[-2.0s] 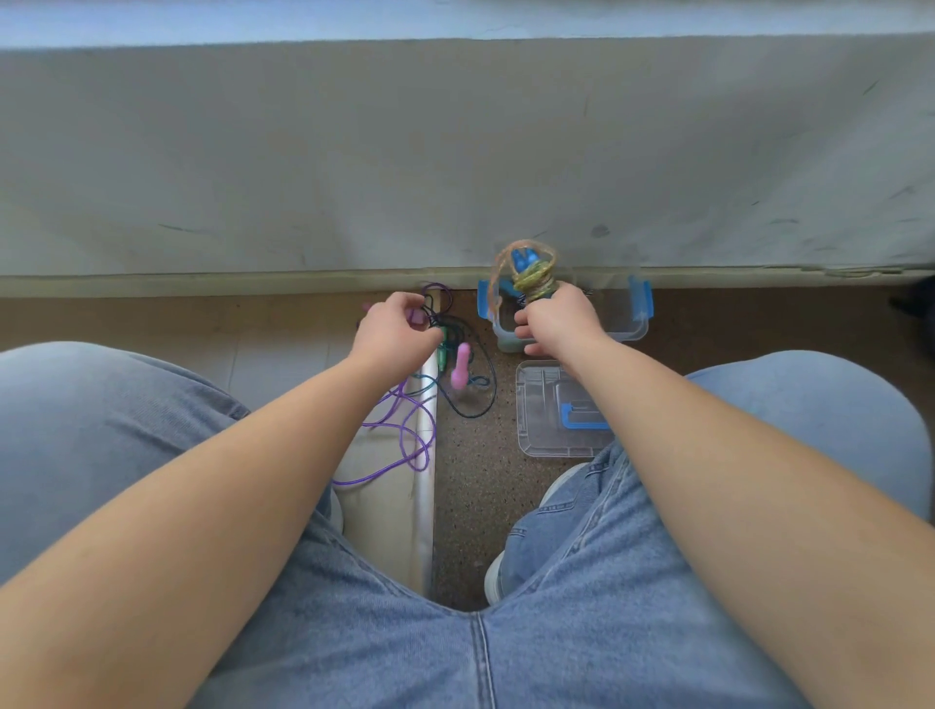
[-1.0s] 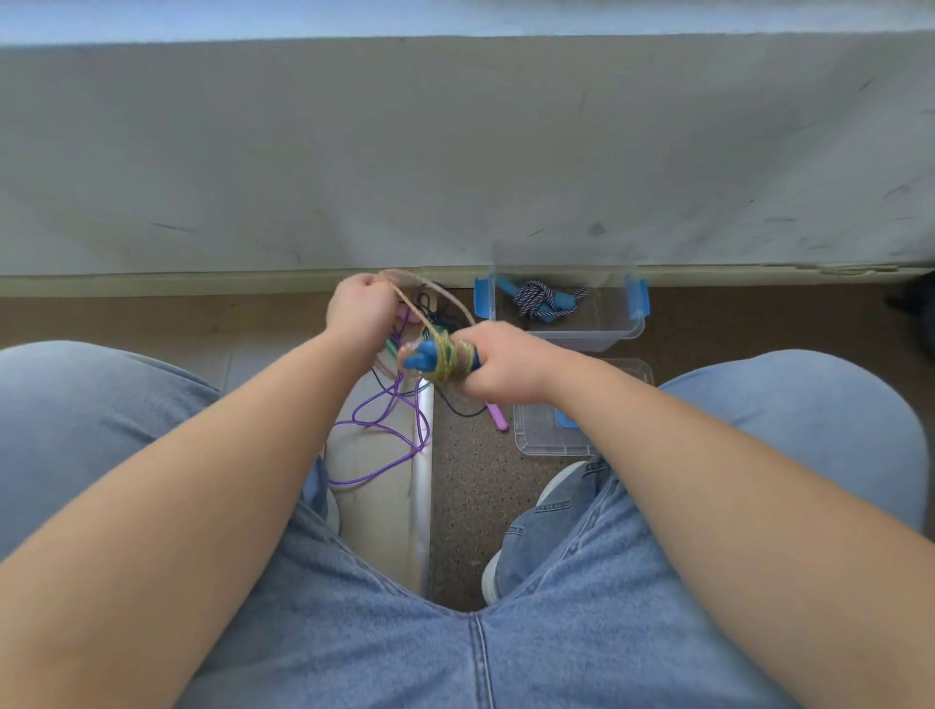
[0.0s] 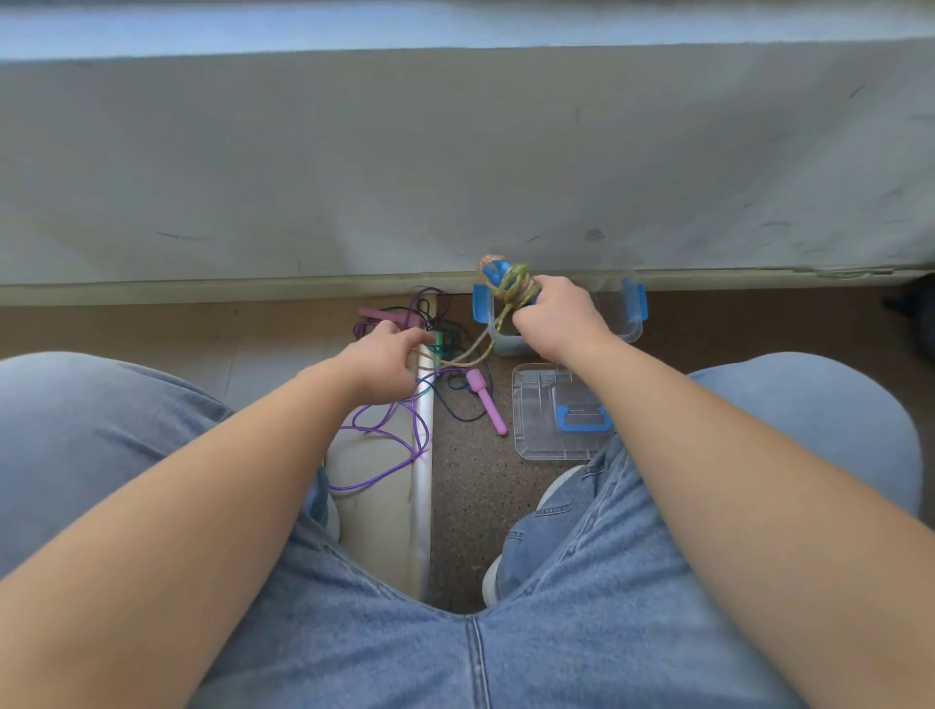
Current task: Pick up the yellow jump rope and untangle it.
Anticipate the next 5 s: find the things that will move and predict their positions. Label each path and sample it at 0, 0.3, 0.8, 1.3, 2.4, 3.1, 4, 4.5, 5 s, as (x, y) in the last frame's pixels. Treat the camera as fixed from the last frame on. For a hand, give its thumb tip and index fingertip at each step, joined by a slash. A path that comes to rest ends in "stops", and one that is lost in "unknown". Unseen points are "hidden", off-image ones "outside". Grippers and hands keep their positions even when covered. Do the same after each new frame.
yellow jump rope with blue handles: (513, 285) (467, 326) (478, 308) (489, 289) (496, 295) (489, 313) (502, 320) (469, 367) (485, 293)
left hand: (402, 373)/(429, 332) (483, 371)/(490, 319) (492, 346)/(440, 351) (448, 315)/(438, 351) (455, 291)/(475, 276) (448, 331)/(472, 276) (466, 346)/(498, 335) (481, 317)/(462, 343) (467, 319)/(483, 339)
right hand: (524, 318)/(521, 316) (482, 359)/(471, 358) (492, 377)/(494, 379) (489, 317)/(497, 328) (487, 325)/(494, 332) (490, 335)/(487, 337) (516, 343)/(517, 345) (479, 385)/(496, 388) (477, 339)/(476, 346)

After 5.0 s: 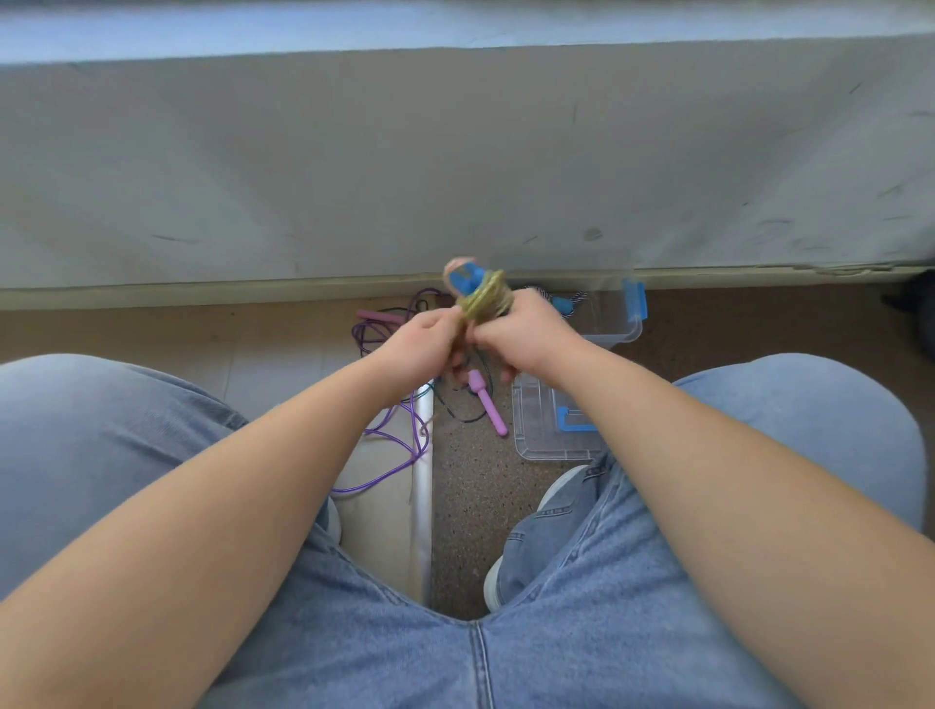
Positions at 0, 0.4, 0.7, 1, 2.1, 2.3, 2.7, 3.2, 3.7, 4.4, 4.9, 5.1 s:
yellow jump rope with blue handles: (484, 295) (465, 379) (453, 356) (478, 300) (480, 311) (481, 313) (473, 318) (481, 332) (477, 325) (488, 315) (475, 326) (471, 332)
left hand: (466, 321)/(482, 341) (497, 339)/(443, 347) (470, 309)/(451, 345) (456, 294)/(469, 300) (448, 283)/(457, 278) (456, 279)/(461, 273) (463, 291)/(459, 284) (464, 306)/(468, 291) (461, 304)/(454, 283) (461, 307)/(466, 307) (468, 322)/(470, 328) (462, 305)/(463, 314)
right hand: (476, 341)/(476, 349) (498, 376)/(500, 380) (471, 364)/(485, 368) (485, 333)/(484, 336) (470, 287)/(456, 278) (480, 288)/(462, 286) (469, 294)/(464, 304) (477, 304)/(468, 304) (482, 300)/(477, 302) (478, 317)/(478, 310) (481, 310)/(485, 327) (475, 295)/(485, 320)

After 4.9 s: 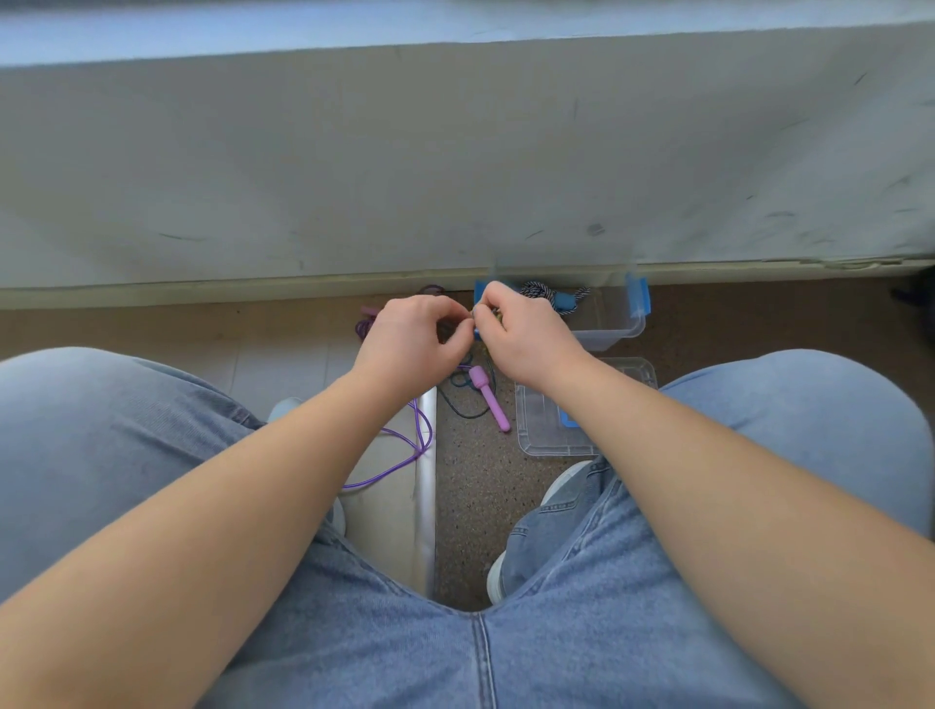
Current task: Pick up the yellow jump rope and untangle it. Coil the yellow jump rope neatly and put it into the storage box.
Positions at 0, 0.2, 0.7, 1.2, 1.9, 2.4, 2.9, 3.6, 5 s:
yellow jump rope with blue handles: (476, 322) (472, 328) (457, 329) (464, 363) (483, 337) (521, 308) (550, 308) stops
dark green jump rope: (460, 379) (460, 379) (460, 379) (460, 379) (460, 379) (460, 379) (460, 379) (410, 293) (358, 215)
purple jump rope with pink handles: (408, 431) (408, 431) (408, 431) (408, 431) (408, 431) (408, 431) (408, 431) (404, 374) (386, 422)
left hand: (467, 317)/(470, 323) (462, 300)/(463, 309) (434, 306)/(444, 310) (444, 296)/(464, 308) (451, 270)/(463, 278) (463, 297)/(467, 296) (449, 329)/(457, 327) (399, 354)/(393, 351) (412, 294)/(416, 295)
right hand: (481, 305)/(485, 322) (474, 290)/(485, 314) (457, 333)/(448, 311) (458, 336)/(449, 329) (472, 300)/(462, 292) (541, 281)/(540, 278) (498, 316)/(494, 321) (471, 370)/(478, 362) (420, 285)/(416, 287)

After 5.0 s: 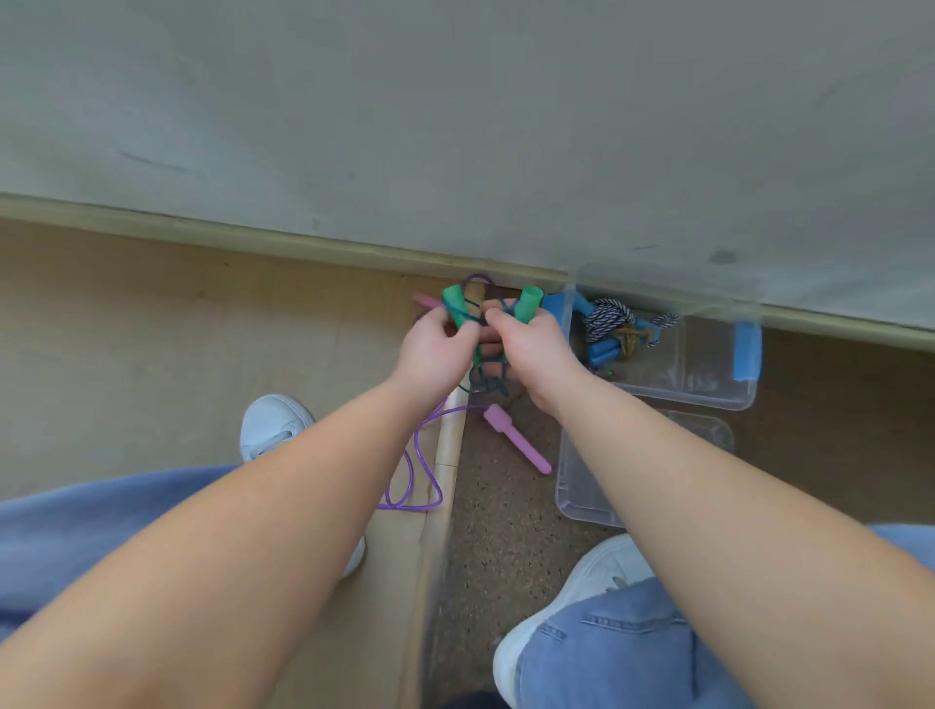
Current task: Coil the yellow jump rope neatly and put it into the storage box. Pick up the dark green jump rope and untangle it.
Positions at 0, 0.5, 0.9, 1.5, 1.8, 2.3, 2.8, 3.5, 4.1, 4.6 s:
dark green jump rope: (489, 319) (583, 358) (768, 486) (728, 663) (647, 632) (640, 693) (764, 539) (780, 570) (782, 576) (651, 629)
left hand: (474, 322)/(477, 322) (497, 294)/(455, 354) (578, 332)/(592, 323) (594, 412)/(583, 411) (599, 515)/(570, 448) (590, 572)/(564, 497) (610, 474)/(579, 458) (640, 521)/(557, 535) (626, 477)/(570, 500) (581, 431)/(531, 462)
right hand: (486, 311)/(478, 309) (586, 274)/(584, 324) (585, 402)/(570, 390) (648, 418)/(669, 329) (590, 502)/(583, 385) (574, 560)/(615, 569) (641, 442)/(642, 464) (662, 446)/(670, 458) (648, 461)/(658, 473) (588, 533)/(615, 561)

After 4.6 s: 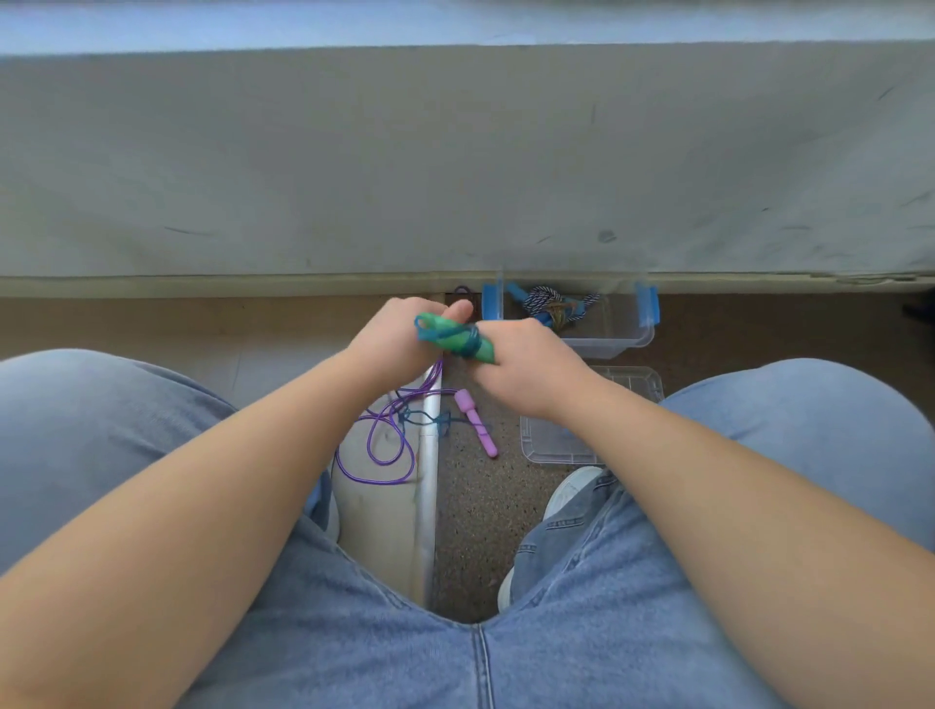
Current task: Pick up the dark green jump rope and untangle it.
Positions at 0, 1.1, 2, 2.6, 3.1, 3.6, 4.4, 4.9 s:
dark green jump rope: (459, 338) (480, 379) (467, 394) (515, 293) (448, 352) (479, 379) (472, 386) (471, 338)
left hand: (464, 311)/(443, 343) (494, 336)/(434, 353) (486, 309)/(424, 338) (493, 356)/(462, 373) (451, 299)/(431, 340) (498, 333)/(441, 345) (496, 351)/(442, 352) (468, 299)/(469, 325)
right hand: (469, 360)/(482, 367) (499, 390)/(508, 393) (494, 398)/(494, 400) (525, 320)/(530, 317) (448, 373)/(454, 373) (514, 380)/(507, 378) (502, 394)/(517, 395) (506, 343)/(502, 330)

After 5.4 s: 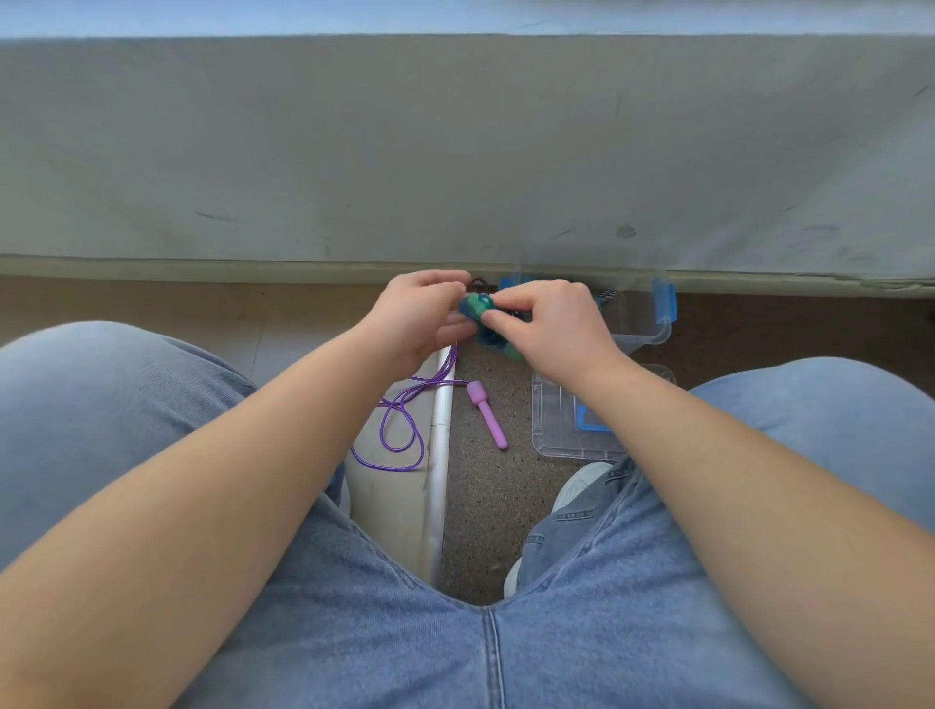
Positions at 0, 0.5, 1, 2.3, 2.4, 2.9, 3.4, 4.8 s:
dark green jump rope: (488, 319) (498, 321) (500, 322) (466, 291) (489, 278) (500, 293) (495, 284) (526, 315)
left hand: (459, 291)/(472, 283) (488, 287)/(487, 299) (479, 297)/(491, 302) (471, 268)/(466, 284) (484, 266)/(474, 272) (494, 281)/(487, 293) (490, 280)/(494, 280) (496, 285)/(505, 289)
right hand: (488, 308)/(486, 305) (505, 289)/(506, 294) (514, 288)/(510, 289) (484, 289)/(462, 286) (515, 263)/(494, 253) (508, 274)/(501, 269) (518, 280)/(505, 278) (510, 295)/(496, 285)

